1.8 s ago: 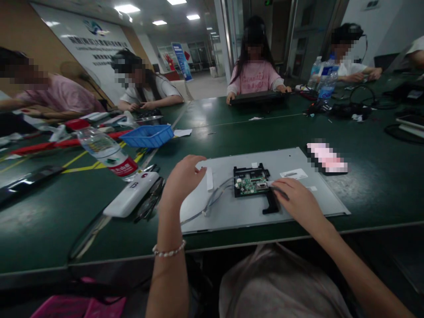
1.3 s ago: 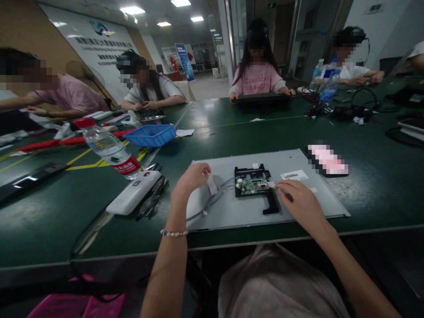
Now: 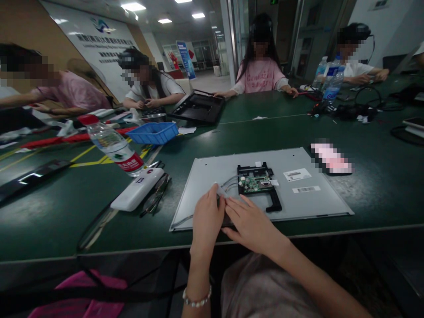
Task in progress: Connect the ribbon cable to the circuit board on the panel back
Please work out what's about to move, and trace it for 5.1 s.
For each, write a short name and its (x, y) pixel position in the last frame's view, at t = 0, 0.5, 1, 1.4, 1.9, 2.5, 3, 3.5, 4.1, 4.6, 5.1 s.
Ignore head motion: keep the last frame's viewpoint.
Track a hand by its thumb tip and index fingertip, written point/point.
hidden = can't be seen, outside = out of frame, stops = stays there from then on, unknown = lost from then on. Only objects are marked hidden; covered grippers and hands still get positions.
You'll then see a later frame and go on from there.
long white tape strip: (221, 194) (221, 197) (223, 194) (222, 191) (221, 190) (221, 192) (221, 193) (216, 181) (214, 176) stops
small white tape piece: (274, 183) (274, 183) (274, 182) (274, 179) (286, 177) stops
small white tape piece: (258, 164) (258, 164) (258, 164) (258, 164) (258, 164) (258, 164) (258, 164) (258, 164) (257, 164) (274, 158) (276, 160)
left hand: (221, 197)/(219, 187) (223, 198)/(218, 185) (228, 199)/(218, 179) (232, 205)/(233, 193) (229, 203)/(231, 202) (227, 205)/(230, 202) (226, 204)/(229, 203) (218, 192)/(221, 192) (211, 187)/(214, 186) stops
right hand: (224, 231)/(221, 207) (232, 227)/(225, 213) (282, 187)/(275, 177) (282, 183)/(276, 182) (296, 180)/(288, 174) (294, 183)/(287, 179) (294, 184)/(285, 180) (286, 175)/(278, 170) (261, 166)/(262, 169) (279, 158)/(275, 159) (280, 162)/(275, 159)

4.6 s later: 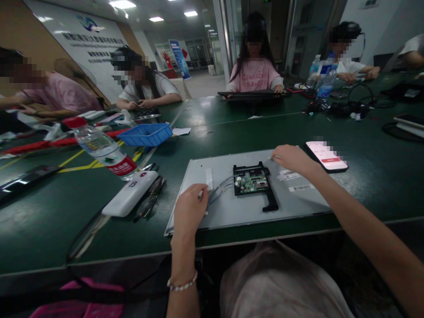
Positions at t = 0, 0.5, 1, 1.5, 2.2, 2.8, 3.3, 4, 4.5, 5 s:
small white tape piece: (282, 178) (282, 178) (282, 178) (282, 178) (282, 178) (282, 178) (282, 178) (281, 177) (274, 178) (272, 182)
small white tape piece: (270, 158) (272, 159) (271, 159) (269, 157) (241, 164) stops
left hand: (206, 190)/(210, 188) (206, 190)/(210, 188) (217, 187)/(221, 182) (261, 193)/(254, 178) stops
right hand: (275, 157)/(272, 159) (276, 161)/(272, 158) (274, 160)/(272, 161) (271, 156)/(268, 157) (244, 164)/(244, 167) (244, 166)/(242, 169) (264, 161)/(259, 159) (282, 177)/(278, 175) (278, 178)/(276, 176) (274, 183)/(272, 181)

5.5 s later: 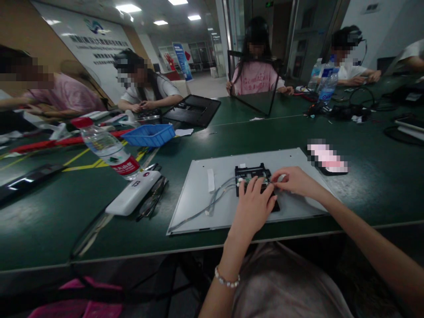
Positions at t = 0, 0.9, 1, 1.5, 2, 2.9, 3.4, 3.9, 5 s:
long white tape strip: (211, 180) (211, 180) (211, 180) (210, 181) (220, 196) (217, 193) (218, 191) (221, 195) (209, 186)
small white tape piece: (274, 184) (272, 184) (272, 184) (272, 184) (272, 184) (272, 184) (272, 184) (272, 184) (283, 175)
left hand: (275, 198)/(274, 186) (209, 172)/(212, 162) (208, 175)/(211, 163) (205, 171)/(209, 170) (214, 186)/(215, 185) (217, 198)/(217, 189) (219, 199)/(216, 189) (220, 198)/(218, 188) (216, 199)/(220, 193)
right hand: (275, 185)/(272, 184) (292, 189)/(285, 188) (291, 190)/(285, 189) (291, 190)/(285, 189) (253, 203)/(242, 194) (225, 218)/(217, 208) (227, 218)/(220, 211) (234, 223)/(227, 215) (288, 174)/(284, 173)

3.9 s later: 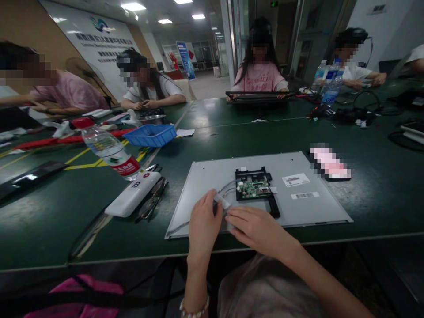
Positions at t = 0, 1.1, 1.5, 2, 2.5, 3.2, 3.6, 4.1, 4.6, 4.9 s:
long white tape strip: (222, 201) (210, 192) stops
small white tape piece: (274, 189) (286, 180) stops
small white tape piece: (243, 169) (243, 169) (243, 169) (243, 168) (270, 160) (280, 168) (280, 168) (277, 167) (255, 168) (255, 168)
left hand: (220, 202)/(219, 192) (216, 203)/(221, 198) (216, 204)/(218, 197) (219, 205)/(219, 196) (220, 205)/(220, 195) (267, 203)/(264, 186) unknown
right hand: (234, 229)/(227, 221) (290, 180)/(286, 178) (287, 174)/(282, 170) (246, 170)/(244, 170) (271, 161)/(270, 163) (291, 183)/(285, 181) (297, 175)/(293, 174) (281, 168)/(279, 170) (259, 171)/(259, 172) (259, 173)/(257, 173)

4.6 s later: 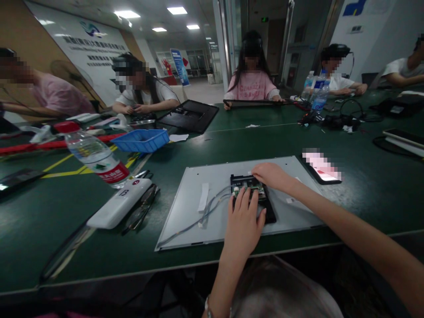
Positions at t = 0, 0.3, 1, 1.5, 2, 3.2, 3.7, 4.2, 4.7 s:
small white tape piece: (282, 186) (282, 186) (282, 186) (274, 187) (270, 191) (273, 192) (272, 193) (269, 191) (271, 195)
left hand: (263, 210)/(259, 192) (263, 210)/(259, 193) (263, 210)/(259, 192) (264, 210)/(260, 192) (264, 208)/(264, 190) (217, 186)/(214, 174) (238, 194)/(240, 182) (265, 204)/(271, 191) (232, 192)/(236, 179)
right hand: (254, 176)/(254, 177) (254, 178)/(252, 178) (292, 190)/(286, 187) (278, 188)/(273, 185) (272, 191)/(269, 192) (278, 192)/(271, 189) (276, 192)/(270, 190) (272, 191)/(268, 189) (279, 186)/(274, 182)

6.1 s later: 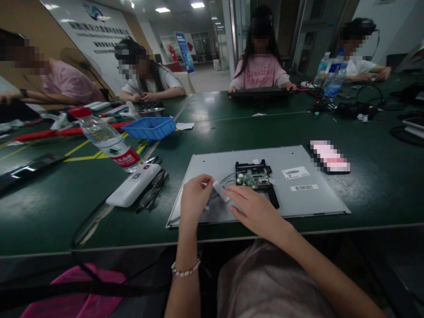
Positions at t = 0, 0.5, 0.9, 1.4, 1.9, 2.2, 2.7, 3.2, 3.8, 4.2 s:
long white tape strip: (221, 192) (221, 189) (223, 193) (222, 191) (216, 177) (214, 174) stops
small white tape piece: (272, 181) (272, 181) (272, 181) (273, 180) (286, 173) stops
left hand: (214, 179)/(214, 181) (220, 192)/(224, 185) (221, 195)/(220, 182) (229, 196)/(226, 184) (216, 188)/(220, 185) (213, 183)/(216, 180) (249, 187)/(247, 172) (262, 193)/(260, 178) stops
right hand: (232, 208)/(221, 195) (229, 217)/(223, 205) (235, 220)/(227, 207) (279, 186)/(272, 182) (289, 176)/(282, 174) (299, 178)/(289, 173) (284, 184)/(276, 171) (293, 177)/(282, 163) (259, 165)/(255, 163) (264, 155)/(262, 157)

